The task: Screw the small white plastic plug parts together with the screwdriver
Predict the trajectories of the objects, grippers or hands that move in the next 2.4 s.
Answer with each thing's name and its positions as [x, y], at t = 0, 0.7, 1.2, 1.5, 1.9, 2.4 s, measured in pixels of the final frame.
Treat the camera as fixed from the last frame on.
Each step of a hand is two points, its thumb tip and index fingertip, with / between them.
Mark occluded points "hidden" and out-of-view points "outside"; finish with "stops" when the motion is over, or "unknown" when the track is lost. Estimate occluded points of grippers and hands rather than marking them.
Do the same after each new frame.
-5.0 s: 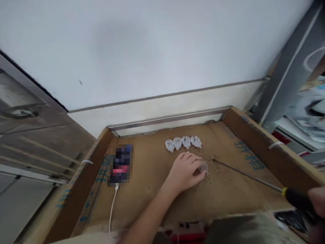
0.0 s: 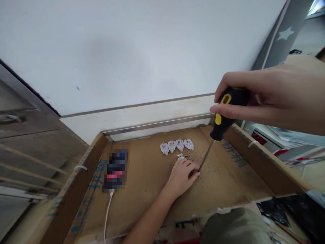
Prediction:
black and yellow screwdriver: [216, 136] [221, 139] [226, 142] [230, 140] [225, 143] [223, 145]

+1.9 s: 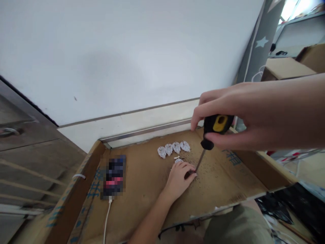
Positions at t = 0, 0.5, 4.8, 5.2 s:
black and yellow screwdriver: [207, 144] [204, 146] hidden [213, 162]
left hand: [196, 175]/[196, 173] [196, 176]/[195, 173] [179, 162]/[179, 158] [170, 163]/[171, 162]
right hand: [205, 141]/[200, 136] [206, 144]/[191, 134] unknown

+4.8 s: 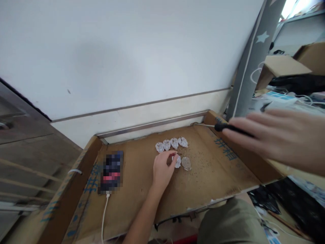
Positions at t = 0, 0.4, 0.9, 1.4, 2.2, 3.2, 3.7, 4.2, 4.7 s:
black and yellow screwdriver: hidden [211, 158] [207, 160] [205, 161] [208, 159] [204, 154] [201, 150] stops
left hand: [177, 156]/[177, 153] [168, 158]/[169, 156] [163, 156]/[165, 153] [167, 159]/[168, 158] [181, 159]/[183, 158] [188, 166]/[192, 165] [183, 166]/[187, 164] stops

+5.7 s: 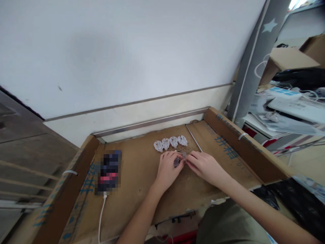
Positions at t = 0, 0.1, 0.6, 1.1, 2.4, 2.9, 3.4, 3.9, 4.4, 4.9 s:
black and yellow screwdriver: [202, 151] [202, 151] [202, 151] [202, 151] [201, 155] [204, 149] [230, 145] [219, 147] [207, 150] [206, 153]
right hand: [188, 162]/[188, 164] [188, 162]/[187, 163] [188, 159]/[187, 159] [186, 159]/[186, 159] [213, 166]/[201, 161] [226, 164]/[231, 149] [280, 102]/[276, 124] unknown

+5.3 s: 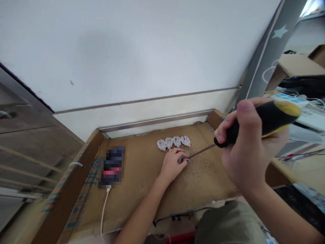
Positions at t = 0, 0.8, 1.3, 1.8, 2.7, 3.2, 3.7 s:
black and yellow screwdriver: [216, 143] [205, 124] [206, 128] [203, 127] [197, 126] [202, 126] [204, 125]
right hand: [242, 103]/[248, 110] [213, 97]/[206, 84] [205, 107]/[215, 95] unknown

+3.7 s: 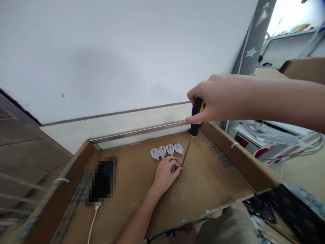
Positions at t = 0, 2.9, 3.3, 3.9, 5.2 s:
black and yellow screwdriver: [192, 134] [206, 167] stops
white plastic plug base: [174, 169] [176, 174] [173, 171] [167, 168] [172, 175]
clear plastic plug cover: [180, 161] [180, 168] [178, 162] [178, 148] [170, 153]
left hand: [179, 168]/[180, 169] [182, 174]/[180, 172] [180, 169]/[179, 166] [171, 165]/[171, 163] [166, 156]/[167, 154]

